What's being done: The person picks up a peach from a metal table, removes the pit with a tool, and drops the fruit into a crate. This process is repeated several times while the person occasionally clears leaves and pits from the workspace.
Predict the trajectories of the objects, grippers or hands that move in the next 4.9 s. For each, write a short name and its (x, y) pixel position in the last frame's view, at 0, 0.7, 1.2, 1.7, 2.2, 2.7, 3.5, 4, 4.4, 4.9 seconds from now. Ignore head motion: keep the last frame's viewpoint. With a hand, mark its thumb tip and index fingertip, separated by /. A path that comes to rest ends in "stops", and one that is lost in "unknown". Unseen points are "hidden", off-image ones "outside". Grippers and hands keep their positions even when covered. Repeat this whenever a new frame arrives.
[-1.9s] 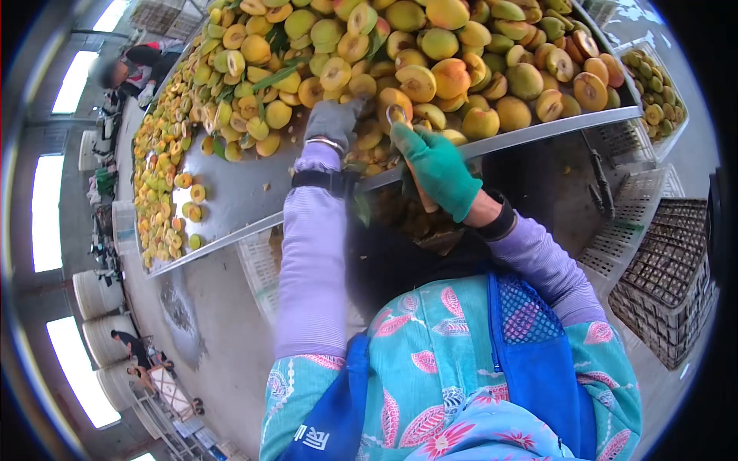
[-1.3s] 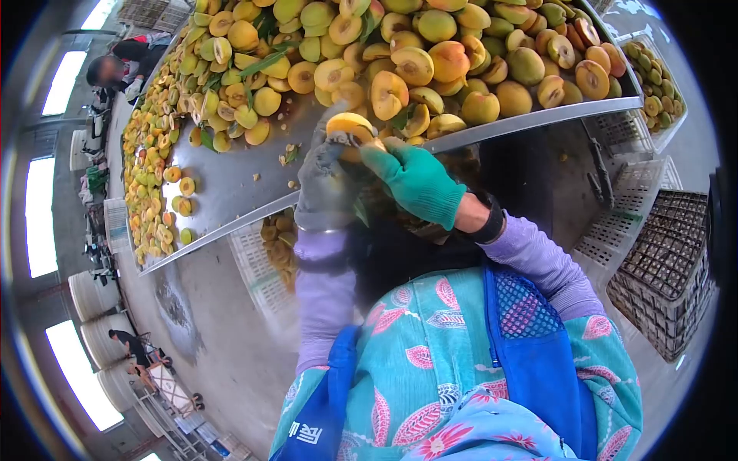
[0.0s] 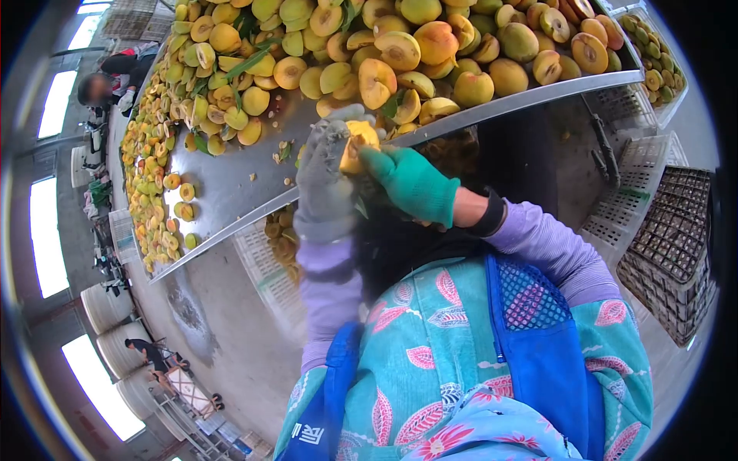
wooden-handled pitting tool: (375, 159) (389, 190) (388, 188) (408, 213) (359, 120) (382, 136) (362, 155) (386, 202) (370, 230) (378, 142)
yellow peach half: (359, 145) (363, 127) (364, 125) hidden hidden hidden hidden hidden hidden hidden
yellow-green peach half: (336, 78) (336, 78) (336, 78) (336, 78) (332, 96) (333, 107) (350, 141) (366, 138) (264, 220) hidden
yellow peach half: (331, 107) (331, 107) (331, 107) (331, 107) (331, 107) (331, 107) (331, 107) (331, 107) (331, 107) (326, 124)
left hand: (330, 127)/(351, 116) (356, 102)/(371, 108) (346, 100)/(372, 110) (264, 193)/(252, 178) (328, 121)/(316, 86) (358, 108)/(351, 89) (331, 120)/(342, 113) (342, 108)/(376, 117) (255, 201)/(271, 186) (342, 118)/(338, 108)
right hand: (358, 148)/(360, 174) (366, 136)/(361, 174) (361, 139)/(360, 175) (380, 172)/(385, 206) (358, 120)/(364, 146) (376, 129)/(383, 144) (356, 153)/(369, 182) (363, 148)/(363, 192) (348, 191)/(360, 229) (365, 144)/(378, 155)

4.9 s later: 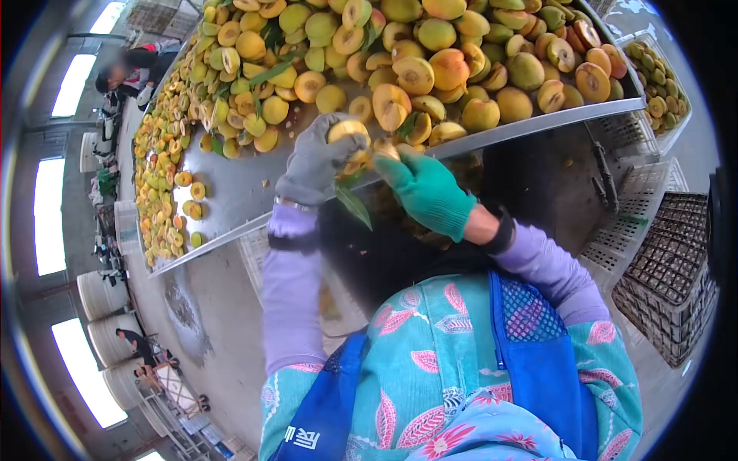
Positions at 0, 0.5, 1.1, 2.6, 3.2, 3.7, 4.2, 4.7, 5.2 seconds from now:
wooden-handled pitting tool: (390, 159) (371, 184) (368, 237) (364, 174) (393, 224) (416, 222) (367, 152) (369, 178) hidden
yellow peach half: (348, 138) (348, 168) (335, 196) hidden hidden hidden hidden hidden hidden
small yellow peach half: (360, 108) (360, 108) (360, 108) (349, 160) (375, 166) hidden hidden hidden hidden
yellow-green peach half: (331, 99) (331, 99) (331, 99) (331, 99) (331, 99) (331, 99) (355, 142) (355, 163) (376, 156)
left hand: (358, 135)/(355, 124) (331, 144)/(355, 137) (331, 161)/(362, 160) (316, 144)/(352, 137) (363, 137)/(384, 148) (272, 198)/(256, 196) (334, 131)/(350, 116) (323, 143)/(348, 136) (348, 137)/(366, 131)
right hand: (378, 160)/(388, 171) (358, 179)/(361, 194) (348, 193)/(350, 229) (353, 173)/(363, 184) (375, 175)/(371, 215) (394, 181)/(394, 210) (367, 154)/(381, 163) (362, 188)/(372, 178) (372, 176)/(365, 188)

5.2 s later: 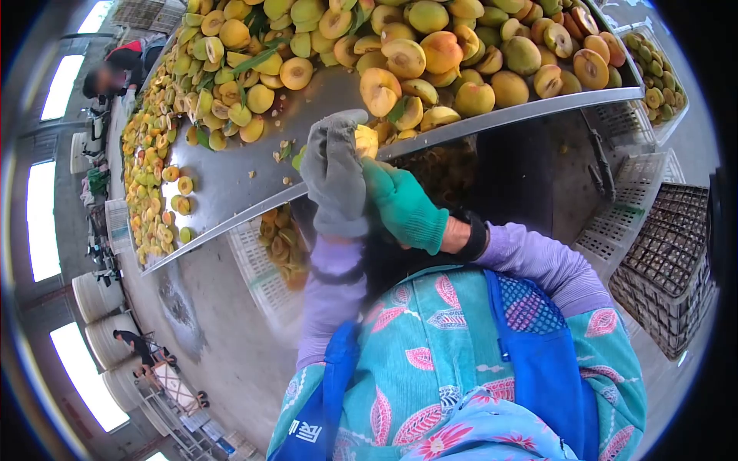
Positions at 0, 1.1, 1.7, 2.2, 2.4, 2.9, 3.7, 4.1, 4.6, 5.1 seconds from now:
wooden-handled pitting tool: hidden (364, 238) (360, 125) (344, 158) (346, 161) (358, 158) (370, 204) (353, 216) (427, 164) (371, 151)
yellow-green peach half: (364, 142) (263, 226) hidden hidden hidden hidden hidden hidden hidden hidden
yellow peach half: (296, 73) (296, 73) (313, 103) (329, 141) (335, 143) (346, 133) (358, 140) (273, 204) hidden hidden
large orange peach half: (379, 91) (379, 91) (379, 91) (379, 91) (379, 91) (379, 91) (379, 91) (379, 91) (368, 101) (360, 141)
left hand: (334, 122)/(354, 116) (262, 212)/(259, 206) (323, 99)/(309, 86) (292, 130)/(314, 121) (303, 128)/(321, 122) (320, 118)/(333, 111) (328, 112)/(345, 110) (260, 190)/(279, 179) (360, 106)/(366, 81) (354, 135)/(345, 114)
right hand: (360, 164)/(354, 177) (334, 187)/(336, 223) (351, 126)/(359, 138) (335, 160)/(349, 175) (334, 173)/(345, 178) (346, 160)/(354, 168) (345, 145)/(352, 187) (327, 171)/(335, 215) (415, 133)/(409, 158) (364, 160)/(383, 161)

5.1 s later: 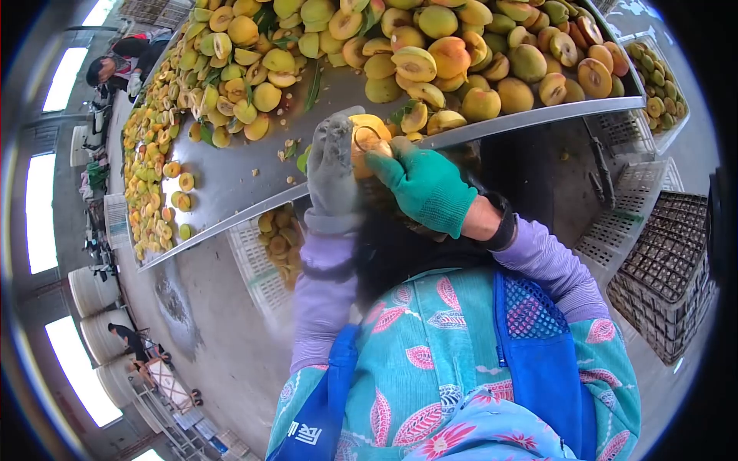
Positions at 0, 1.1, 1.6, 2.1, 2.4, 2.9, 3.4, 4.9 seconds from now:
wooden-handled pitting tool: (381, 152) (371, 224) (433, 191) (380, 142) (370, 159) (382, 208) (410, 224) (371, 161)
large orange peach half: (369, 142) (338, 166) hidden hidden hidden hidden hidden hidden
large yellow peach half: (414, 63) (414, 63) (418, 64) (362, 130) (363, 138) (375, 140) hidden hidden
yellow-green peach half: (379, 67) (379, 67) (379, 67) (379, 67) (379, 67) (379, 67) (379, 67) (361, 147)
left hand: (364, 135)/(356, 114) (290, 158)/(329, 142) (410, 71)/(408, 41) (330, 116)/(358, 105) (321, 122)/(346, 113) (351, 114)/(370, 114) (258, 201)/(249, 199) (338, 117)/(370, 125)
right hand: (374, 161)/(391, 163) (341, 187)/(351, 219) (423, 135)/(414, 171) (372, 148)/(387, 149) (354, 162)/(363, 178) (365, 152)/(362, 193) (385, 188)/(393, 221) (357, 162)/(360, 184)

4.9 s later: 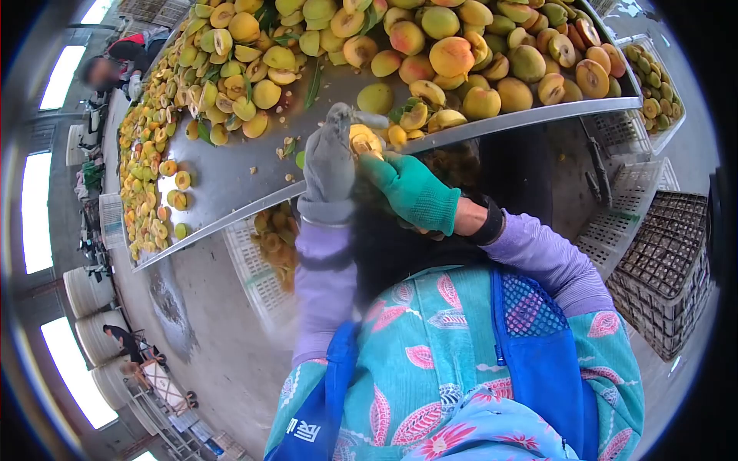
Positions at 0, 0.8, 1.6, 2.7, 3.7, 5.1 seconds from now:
wooden-handled pitting tool: (374, 157) (387, 213) (380, 217) hidden (378, 212) (379, 134)
yellow-green peach half: (364, 143) (376, 140) (347, 157) hidden hidden hidden
green peach half: (375, 99) (375, 99) (375, 99) (329, 124) (342, 160) hidden
orange peach half: (360, 52) (360, 52) (360, 52) (360, 52) (360, 52) (363, 119)
left hand: (342, 112)/(373, 121) (365, 108)/(386, 124) (314, 137)/(357, 140) (351, 126)/(341, 93) (299, 148)/(333, 140) (336, 112)/(357, 96)
right hand: (361, 157)/(362, 180) (372, 153)/(364, 198) (363, 173)/(373, 215) (401, 156)/(405, 153) (356, 172)/(362, 217) (366, 138)/(377, 145)

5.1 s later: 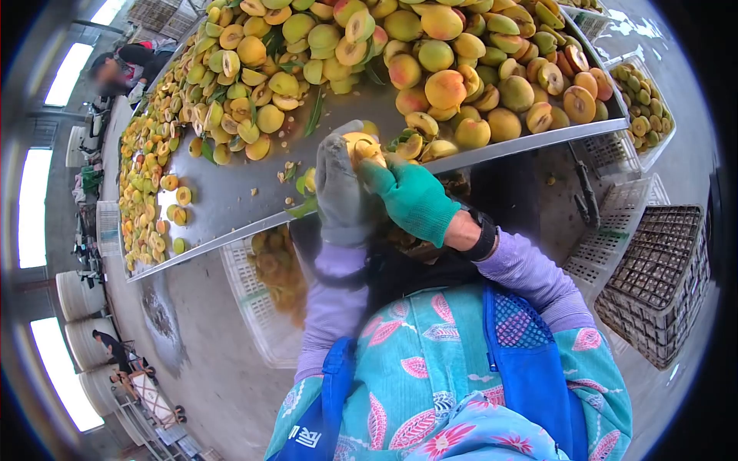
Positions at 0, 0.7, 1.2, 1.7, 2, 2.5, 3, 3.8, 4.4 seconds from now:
wooden-handled pitting tool: (376, 164) (397, 218) (398, 237) (407, 233) (429, 213) (379, 173) (382, 185) (380, 171) (385, 215)
orange peach half: (362, 150) (375, 171) (378, 176) hidden hidden hidden hidden hidden hidden
yellow-orange peach half: (368, 128) (368, 128) (368, 128) (368, 128) (386, 122) (402, 152) (389, 161) (422, 155) (421, 159)
left hand: (339, 143)/(357, 128) (356, 149)/(371, 150) (358, 149)/(382, 158) (269, 226)/(257, 219) (377, 127)/(368, 113) (338, 141)/(368, 132) (345, 145)/(367, 144) (346, 121)/(380, 125) (355, 133)/(378, 133)
right hand: (364, 167)/(374, 173) (374, 187)/(368, 214) (382, 193)/(383, 234) (387, 204)/(381, 220) (413, 177)/(405, 194) (375, 176)/(380, 181) (377, 189)/(371, 200) (373, 177)/(372, 184) (375, 171)/(363, 204)

